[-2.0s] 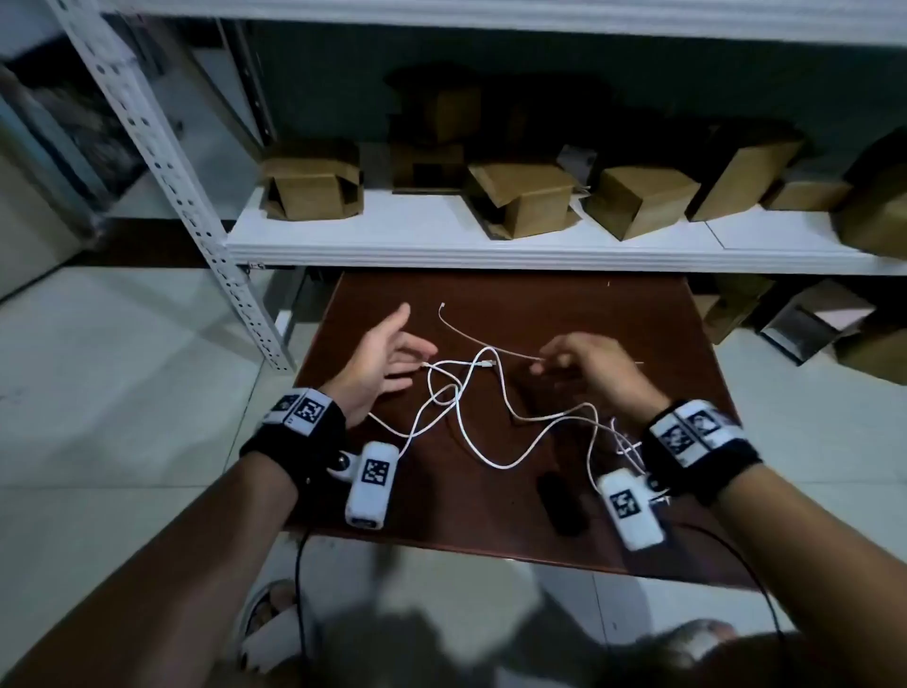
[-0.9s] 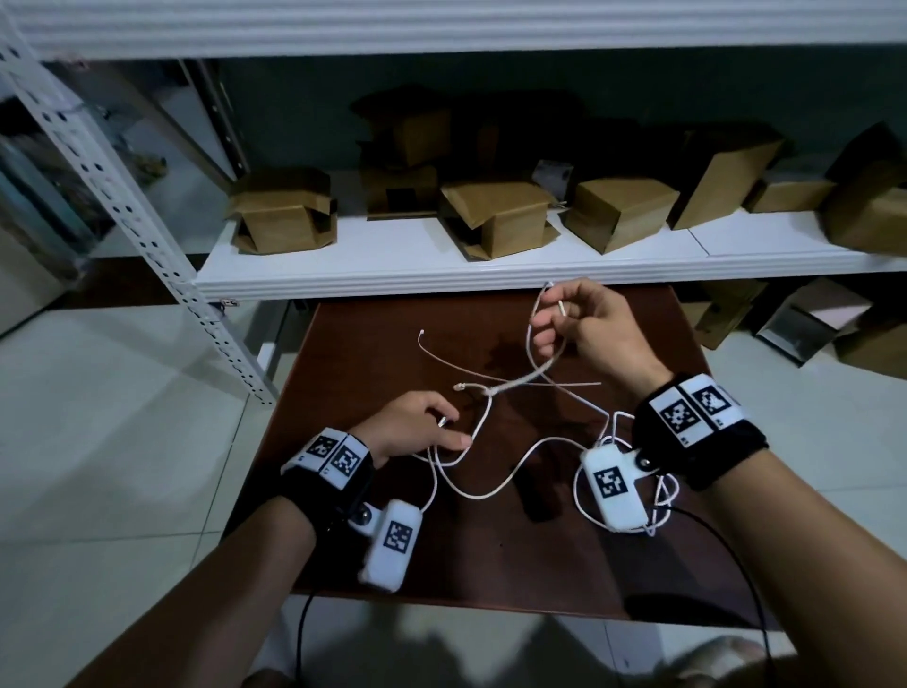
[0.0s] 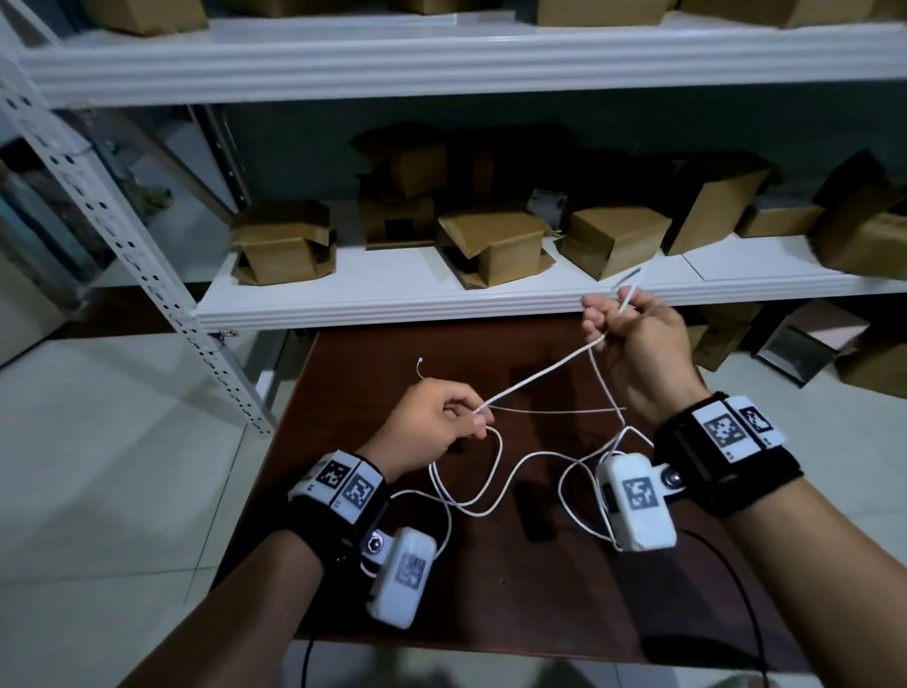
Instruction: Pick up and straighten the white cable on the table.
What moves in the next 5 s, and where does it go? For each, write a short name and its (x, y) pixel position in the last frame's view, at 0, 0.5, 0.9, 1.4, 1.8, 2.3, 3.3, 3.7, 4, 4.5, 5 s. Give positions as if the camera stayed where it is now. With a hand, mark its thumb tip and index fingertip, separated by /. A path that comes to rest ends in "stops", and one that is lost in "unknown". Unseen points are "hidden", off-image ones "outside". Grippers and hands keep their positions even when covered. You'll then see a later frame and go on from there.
white cable: (536, 411) (517, 395) (500, 392) (498, 394) (500, 407) (497, 414) (485, 446) (491, 452) (507, 433) (510, 435) (508, 427)
left hand: (485, 416)/(488, 420) (412, 336)/(413, 327) (436, 338)/(451, 324) (429, 315)/(451, 325) (433, 317)/(454, 326) (440, 326)/(459, 344) (469, 351)/(473, 362) (481, 361)/(479, 398) (466, 344)/(453, 376) (472, 344)/(472, 371) (449, 323)/(443, 353)
right hand: (609, 316)/(619, 290) (564, 322)/(570, 319) (523, 344)/(528, 337) (548, 321)/(531, 325) (525, 351)/(512, 353) (520, 369)/(501, 357) (498, 417)/(492, 416) (513, 399)/(506, 406) (536, 378)/(532, 392) (528, 364)/(500, 362) (523, 371)/(522, 361)

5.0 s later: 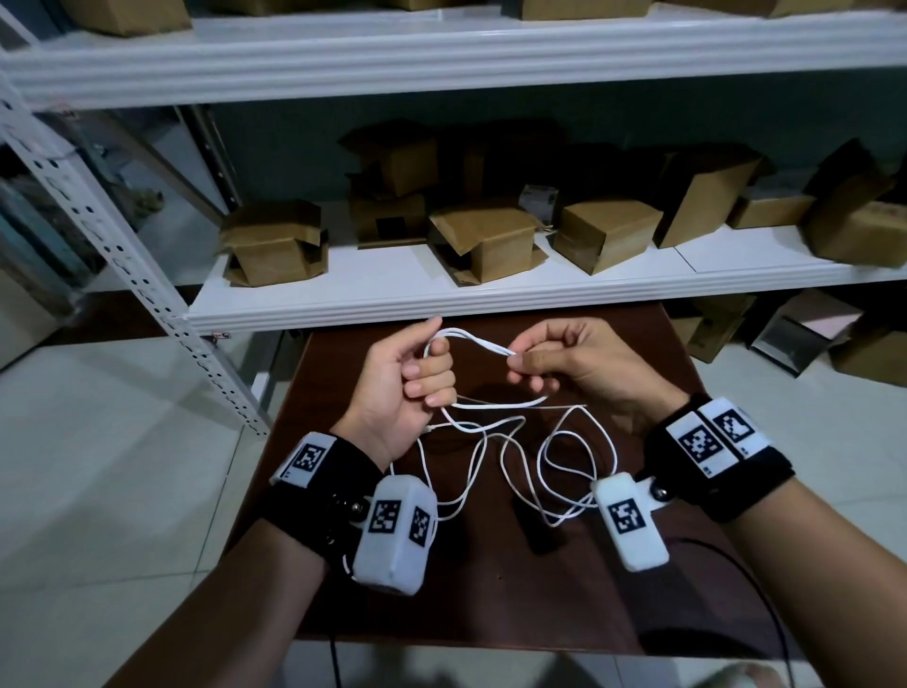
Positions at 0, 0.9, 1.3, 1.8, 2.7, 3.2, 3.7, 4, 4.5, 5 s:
white cable: (499, 423) (510, 457) (507, 439) (510, 468) (513, 405) (513, 410) (516, 413) (515, 409) (504, 420) (496, 417)
left hand: (438, 320)/(433, 350) (492, 356)/(489, 393) (470, 341)/(460, 371) (501, 373)/(486, 400) (474, 339)/(492, 358) (490, 345)/(481, 366) (526, 416)/(500, 388) (526, 407)/(490, 386) (476, 410)/(467, 392) (468, 398)/(459, 384)
right hand: (513, 366)/(513, 356) (502, 348)/(517, 380) (531, 321)/(544, 348) (503, 380)/(524, 394) (569, 308)/(607, 344) (571, 310)/(608, 344) (581, 309)/(614, 345) (577, 309)/(610, 344) (520, 375)/(524, 378) (491, 386)/(494, 392)

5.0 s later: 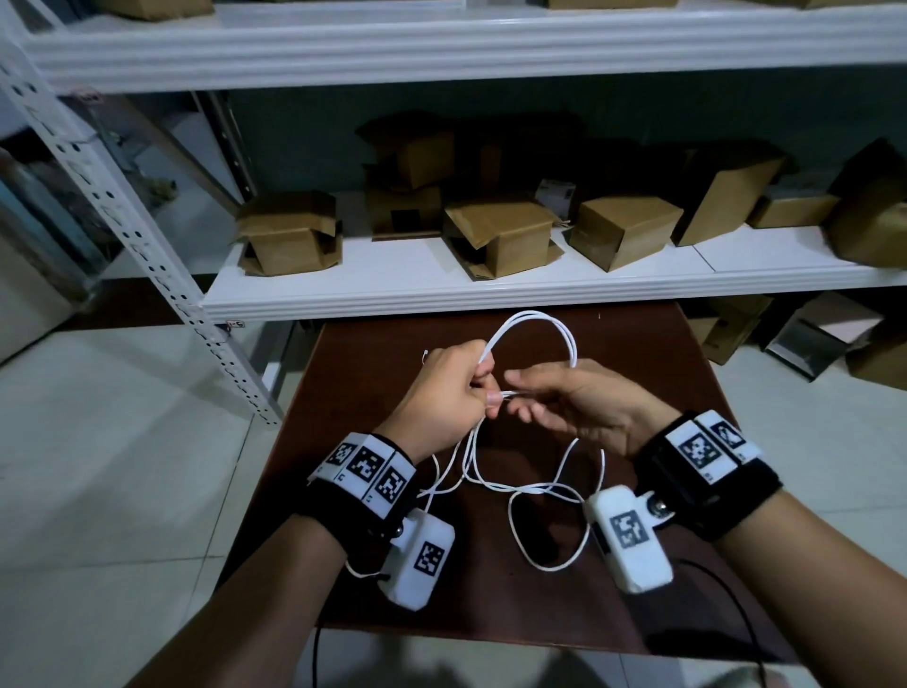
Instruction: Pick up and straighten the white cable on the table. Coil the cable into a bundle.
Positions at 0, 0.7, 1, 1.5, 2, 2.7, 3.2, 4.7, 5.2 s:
white cable: (513, 411) (510, 409) (515, 397) (511, 397) (502, 411) (505, 414) (503, 396) (513, 408) (516, 404)
left hand: (484, 392)/(477, 378) (504, 382)/(495, 368) (482, 347)/(488, 348) (480, 331)/(491, 335) (465, 311)/(486, 326) (471, 320)/(445, 350) (458, 321)/(472, 327) (482, 334)/(474, 361) (455, 342)/(455, 363)
right hand: (509, 380)/(512, 386) (543, 376)/(533, 375) (533, 388)/(524, 379) (522, 388)/(516, 385) (509, 405)/(513, 411) (547, 400)/(543, 405) (531, 389)/(523, 391) (558, 315)/(599, 339) (556, 324)/(593, 355)

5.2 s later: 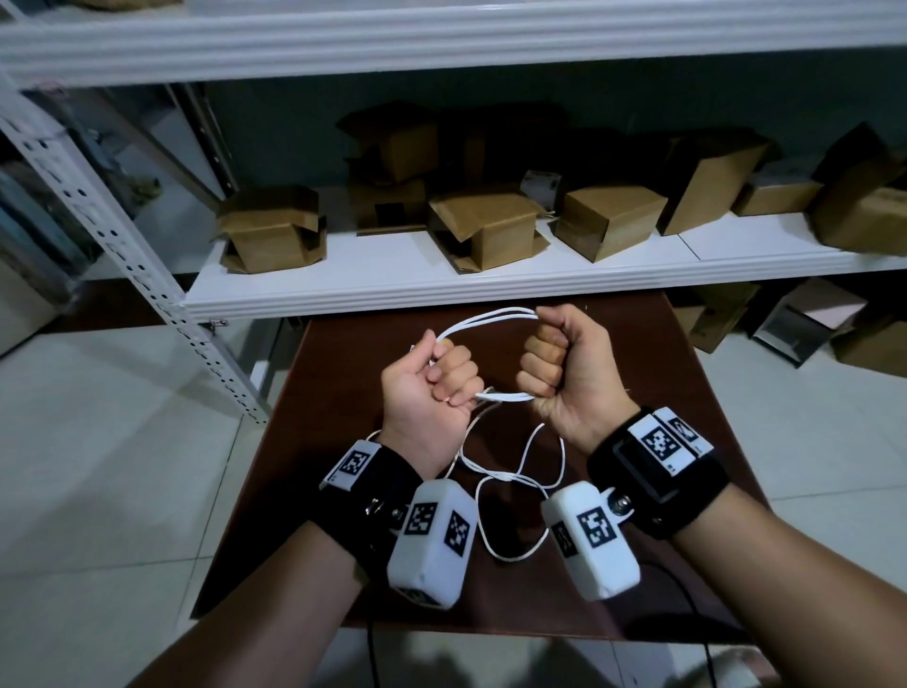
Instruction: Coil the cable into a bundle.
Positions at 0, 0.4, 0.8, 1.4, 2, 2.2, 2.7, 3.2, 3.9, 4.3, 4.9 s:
white cable: (499, 397) (488, 447) (490, 478) (489, 480) (489, 464) (487, 441) (492, 459) (494, 414) (488, 437) (492, 424) (502, 403)
left hand: (437, 336)/(437, 357) (459, 340)/(444, 361) (485, 352)/(477, 386) (441, 311)/(495, 396) (481, 323)/(499, 377) (487, 345)/(492, 375) (496, 363)/(480, 397) (461, 323)/(463, 369) (475, 345)/(451, 369) (488, 334)/(473, 374) (448, 325)/(470, 368)
right hand: (538, 316)/(574, 345) (497, 359)/(527, 370) (480, 371)/(501, 388) (460, 407)/(480, 428) (469, 390)/(481, 394) (499, 347)/(519, 360) (515, 377)/(497, 394) (530, 321)/(555, 344) (504, 380)/(485, 395) (520, 346)/(557, 353) (557, 313)/(590, 351)

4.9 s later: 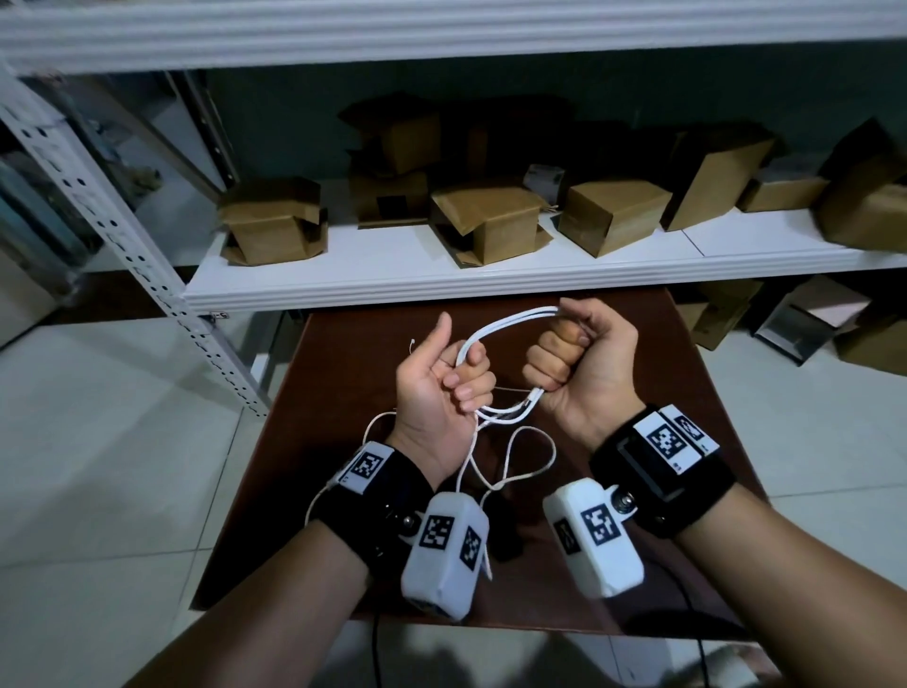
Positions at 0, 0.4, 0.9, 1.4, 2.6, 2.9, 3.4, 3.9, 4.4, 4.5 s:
white cable: (503, 397) (488, 394) (485, 405) (484, 443) (498, 408) (496, 408) (494, 406) (505, 386) stops
left hand: (450, 318)/(471, 362) (450, 311)/(439, 347) (465, 312)/(445, 346) (496, 350)/(476, 379) (482, 343)/(488, 374) (468, 375)/(489, 368) (442, 406)/(462, 387) (453, 470)/(453, 407) (498, 407)/(504, 380) (484, 423)/(499, 400)
right hand: (560, 307)/(592, 345) (539, 316)/(566, 354) (512, 334)/(517, 355) (486, 349)/(515, 370) (521, 315)/(578, 326) (523, 316)/(577, 325) (525, 320)/(572, 318) (552, 296)/(606, 306) (539, 298)/(593, 315) (540, 296)/(589, 316)

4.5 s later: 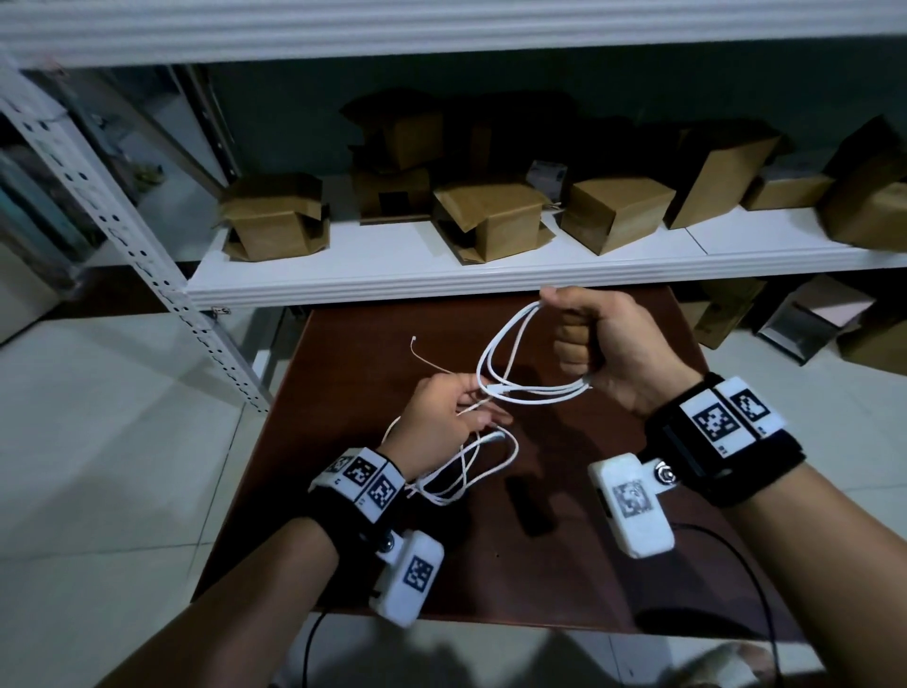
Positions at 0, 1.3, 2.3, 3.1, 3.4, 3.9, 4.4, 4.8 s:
white cable: (503, 383) (490, 382) (501, 474) (495, 428) (504, 461) (500, 420) (501, 392) (505, 438)
left hand: (485, 420)/(500, 398) (446, 327)/(455, 344) (442, 323)/(498, 364) (481, 338)/(479, 378) (509, 385)/(491, 422) (488, 333)/(488, 370) (471, 337)/(476, 364) (487, 375)/(487, 398)
right hand: (542, 293)/(592, 314) (533, 297)/(576, 337) (463, 396)/(490, 427) (497, 334)/(520, 360) (515, 405)/(511, 427) (502, 321)/(521, 345) (533, 301)/(567, 342) (491, 389)/(516, 412)

